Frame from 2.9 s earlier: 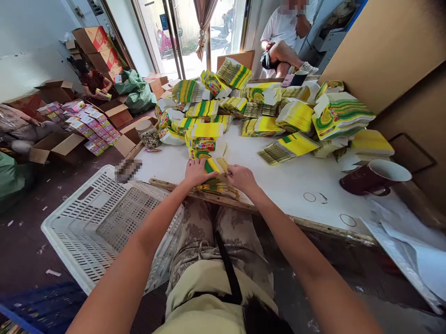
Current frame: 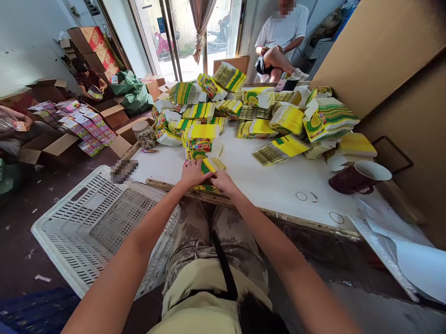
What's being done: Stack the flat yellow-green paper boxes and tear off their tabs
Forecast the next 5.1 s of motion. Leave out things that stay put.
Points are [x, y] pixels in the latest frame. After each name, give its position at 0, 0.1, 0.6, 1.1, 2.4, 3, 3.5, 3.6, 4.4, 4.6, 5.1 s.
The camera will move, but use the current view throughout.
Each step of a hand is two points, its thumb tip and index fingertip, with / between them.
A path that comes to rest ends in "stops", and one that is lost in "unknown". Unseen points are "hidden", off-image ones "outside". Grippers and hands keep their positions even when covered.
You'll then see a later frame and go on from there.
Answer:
right hand: [208, 176]/[209, 177] [209, 177]/[211, 178] [228, 182]/[224, 184] [229, 176]/[224, 171] [209, 178]/[212, 180] [228, 185]/[226, 189] [226, 174]/[224, 173] [226, 175]/[224, 174] [220, 171]/[222, 169] [219, 171]/[221, 170] unknown

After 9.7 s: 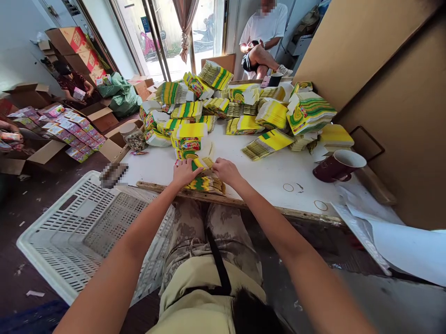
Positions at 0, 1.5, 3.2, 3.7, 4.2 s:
right hand: [213, 170]/[213, 171] [218, 180]/[215, 183] unknown

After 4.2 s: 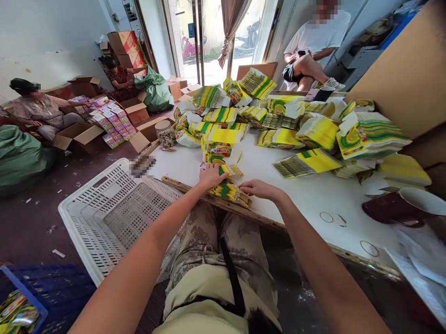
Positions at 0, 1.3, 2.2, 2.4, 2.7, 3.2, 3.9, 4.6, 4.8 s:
right hand: [239, 189]/[237, 193] [239, 174]/[237, 175] [232, 173]/[233, 174] [227, 172]/[227, 175] unknown

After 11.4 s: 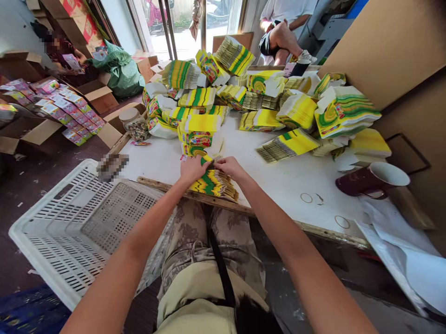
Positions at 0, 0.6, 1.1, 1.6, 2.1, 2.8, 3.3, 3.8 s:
right hand: [214, 164]/[215, 169] [218, 162]/[217, 163] [212, 164]/[211, 165] [213, 165]/[212, 166] [224, 177]/[221, 179] [222, 162]/[221, 162] [211, 160]/[211, 164] [223, 162]/[218, 163]

